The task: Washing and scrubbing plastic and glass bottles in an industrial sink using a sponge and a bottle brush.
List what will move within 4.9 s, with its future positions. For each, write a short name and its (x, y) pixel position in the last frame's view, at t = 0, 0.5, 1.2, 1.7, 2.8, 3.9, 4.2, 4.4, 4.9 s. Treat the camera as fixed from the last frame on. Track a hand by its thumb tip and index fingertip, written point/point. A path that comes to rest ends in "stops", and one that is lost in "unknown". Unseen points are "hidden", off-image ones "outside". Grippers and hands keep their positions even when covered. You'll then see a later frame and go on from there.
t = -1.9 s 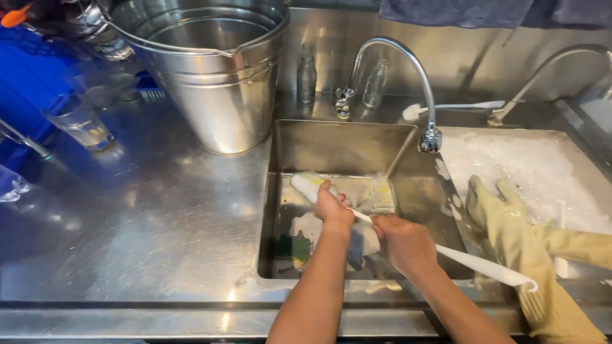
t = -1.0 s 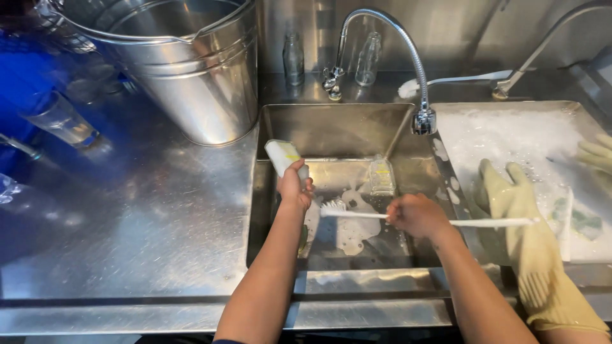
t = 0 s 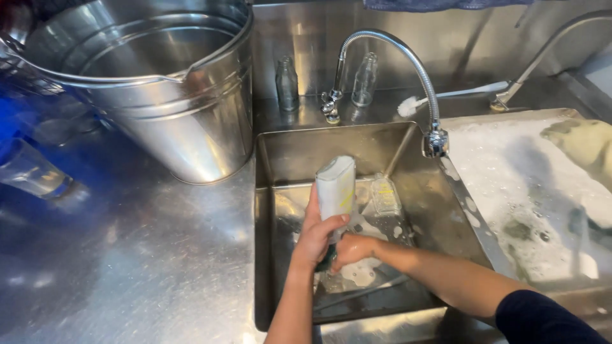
flat glass bottle filled with white suds: (336, 191) (357, 201) (349, 206) (343, 205) (371, 212) (345, 207) (341, 206) (350, 216) (349, 209)
yellow and green sponge: (327, 257) (356, 255) (351, 244) (357, 198) (386, 197) (360, 219) (353, 221) (362, 198) (361, 223)
left hand: (351, 217)/(328, 174) (376, 222)/(352, 177) (371, 231)/(342, 176) (332, 191)/(340, 187) (374, 241)/(373, 190) (319, 195)/(354, 180) (319, 200)/(359, 186) (323, 196)/(366, 183) (330, 195)/(373, 187)
right hand: (320, 273)/(333, 261) (351, 235)/(345, 221) (339, 243)/(341, 232) (346, 207)/(359, 199) (373, 196)/(376, 197) (348, 228)/(362, 224) (337, 234)/(349, 230) (349, 201)/(357, 199) (350, 230)/(358, 225)

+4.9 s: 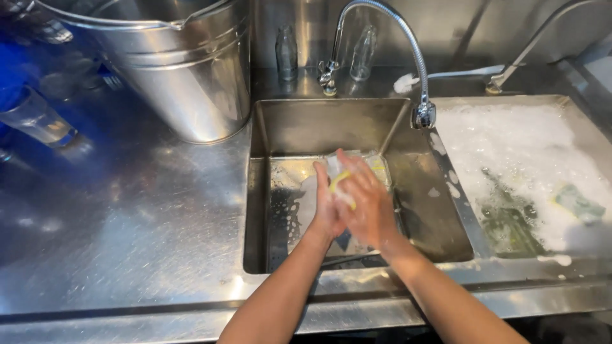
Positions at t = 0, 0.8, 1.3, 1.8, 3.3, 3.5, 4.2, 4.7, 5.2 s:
flat glass bottle filled with white suds: (336, 180) (349, 190) (336, 179) (355, 185) (319, 175) (312, 177) (337, 179) (329, 173) (329, 176)
yellow and green sponge: (342, 189) (362, 148) (344, 186) (363, 166) (339, 187) (340, 197) (359, 224) (350, 195) (353, 194)
left hand: (317, 165)/(360, 161) (350, 161)/(348, 169) (328, 161)/(357, 164) (365, 208)/(357, 157) (318, 158)/(308, 157) (308, 156)/(291, 163) (356, 191)/(351, 160) (347, 178)/(331, 153) (356, 181)/(312, 151)
right hand: (333, 197)/(341, 193) (353, 148)/(359, 145) (330, 189)/(339, 183) (352, 168)/(358, 167) (333, 190)/(337, 180) (334, 213)/(343, 178) (331, 220)/(333, 199) (339, 196)/(343, 193) (337, 194)/(336, 188)

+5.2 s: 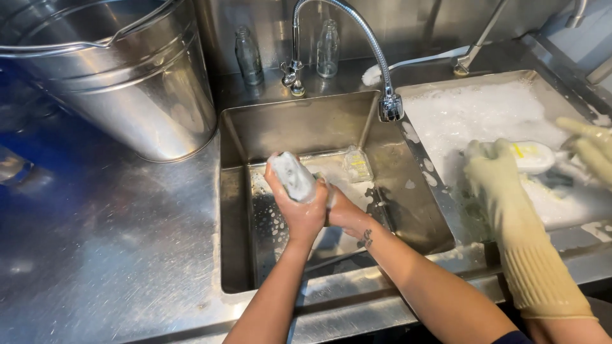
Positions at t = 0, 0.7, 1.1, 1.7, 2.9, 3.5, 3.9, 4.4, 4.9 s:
flat glass bottle filled with white suds: (295, 179) (259, 242) hidden hidden (254, 251) stops
long white bottle brush with hooked handle: (330, 262) (330, 262) (330, 262) (334, 258) (283, 170) (294, 172) (292, 167) (291, 171) (249, 160)
yellow and green sponge: (329, 193) (333, 191) (335, 195) (349, 156) (319, 165) (319, 165) (319, 165) (319, 165) (334, 166)
flat clear glass bottle with yellow markings: hidden hidden hidden hidden hidden (459, 130) (453, 129) (336, 164) (285, 153)
left hand: (324, 181)/(275, 155) (273, 259)/(289, 261) (278, 276)/(295, 274) (302, 267)/(312, 262) (307, 189)/(311, 203) (310, 193)/(310, 188) (318, 189)/(316, 188) (334, 188)/(325, 183) (301, 171)/(286, 165)
right hand: (310, 195)/(309, 189) (327, 217)/(324, 183) (335, 201)/(335, 179) (353, 164)/(378, 158) (421, 177)/(420, 176) (467, 119)/(466, 125) (448, 128)/(450, 136) (328, 189)/(331, 172) (325, 170)/(330, 159)

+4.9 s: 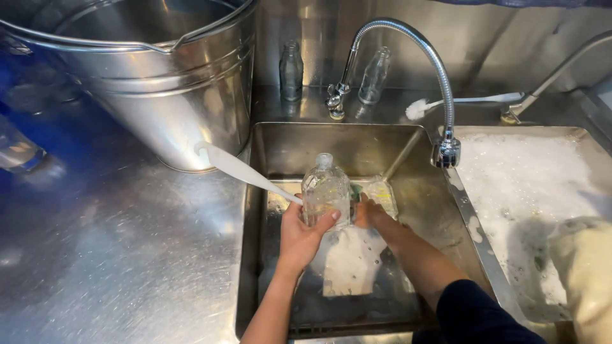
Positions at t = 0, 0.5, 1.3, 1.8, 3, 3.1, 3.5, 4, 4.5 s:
long white bottle brush with hooked handle: (287, 196) (285, 203) (275, 209) (276, 205) (369, 149) (363, 141) (452, 120) (531, 111) (524, 142)
yellow and green sponge: (357, 196) (331, 266) (315, 310) stops
flat clear glass bottle with yellow markings: (326, 192) (321, 192) (314, 188) (312, 190) (330, 200) (325, 201) (323, 208) (341, 217) (335, 214)
round sink drain stopper: hidden hidden (341, 188) (313, 112) (316, 95) stops
left hand: (341, 215)/(325, 204) (338, 210)/(318, 205) (329, 207)/(311, 203) (329, 205)/(312, 205) (339, 223)/(325, 197) (322, 218)/(312, 191) (303, 201)/(301, 197) (316, 200)/(315, 204) (319, 197)/(315, 202)
right hand: (347, 199)/(353, 188) (346, 287)/(339, 278) (346, 192)/(344, 187) (325, 116)/(326, 124) (390, 201)/(380, 188) (384, 206)/(376, 188) (432, 164)/(420, 177) (488, 137)/(459, 173) (487, 154)/(458, 172)

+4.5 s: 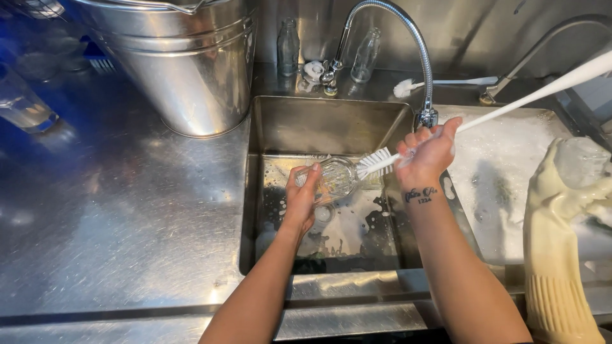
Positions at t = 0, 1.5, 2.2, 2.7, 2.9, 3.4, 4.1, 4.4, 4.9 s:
long white bottle brush with hooked handle: (492, 115) (439, 155) (400, 152) (386, 178) (401, 185) (407, 177) (407, 184) stops
flat clear glass bottle with yellow markings: (330, 180) (324, 184) (326, 181) (305, 176) (311, 175) (304, 177) (297, 176) (296, 173) (314, 174)
left hand: (316, 163)/(312, 170) (315, 167)/(304, 177) (322, 164)/(305, 173) (299, 162)/(282, 172) (306, 160)/(291, 170) (295, 162)/(279, 175) (303, 164)/(276, 176) (302, 160)/(273, 171) (319, 160)/(287, 169)
right hand: (460, 122)/(436, 138) (424, 151)/(405, 163) (371, 150)/(356, 166) (370, 176)/(367, 174) (365, 178)/(360, 180) (376, 173)/(385, 181) (362, 181)/(371, 186) (353, 184)/(365, 189) (350, 181)/(367, 183)

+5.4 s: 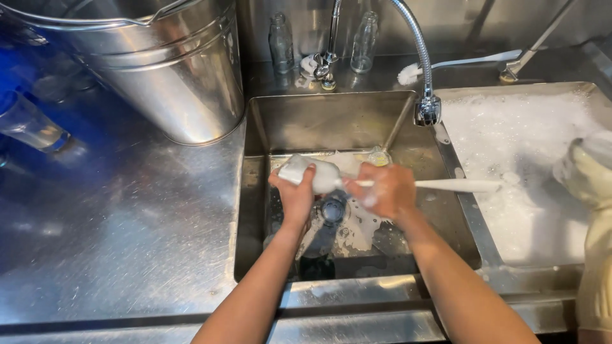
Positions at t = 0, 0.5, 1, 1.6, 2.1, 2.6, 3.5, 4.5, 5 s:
long white bottle brush with hooked handle: (402, 184) (412, 174) (410, 172) (417, 169) (412, 173) (405, 178) (403, 172) (403, 177) (406, 181)
flat clear glass bottle with yellow markings: (310, 175) (298, 170) (295, 167) (300, 164) (306, 170) (306, 171) (295, 170) (301, 176) (312, 182)
left hand: (316, 162)/(283, 168) (294, 156)/(273, 165) (293, 156)/(272, 163) (290, 153)/(276, 157) (300, 154)/(295, 158) (300, 159)/(295, 164) (292, 155)/(280, 171) (298, 156)/(284, 178) (310, 159)/(293, 179)
right hand: (341, 179)/(359, 187) (364, 166)/(383, 175) (370, 163)/(384, 174) (380, 159)/(390, 169) (376, 160)/(381, 170) (363, 171)/(368, 176) (387, 159)/(392, 172) (359, 174)/(364, 176) (360, 188)/(365, 187)

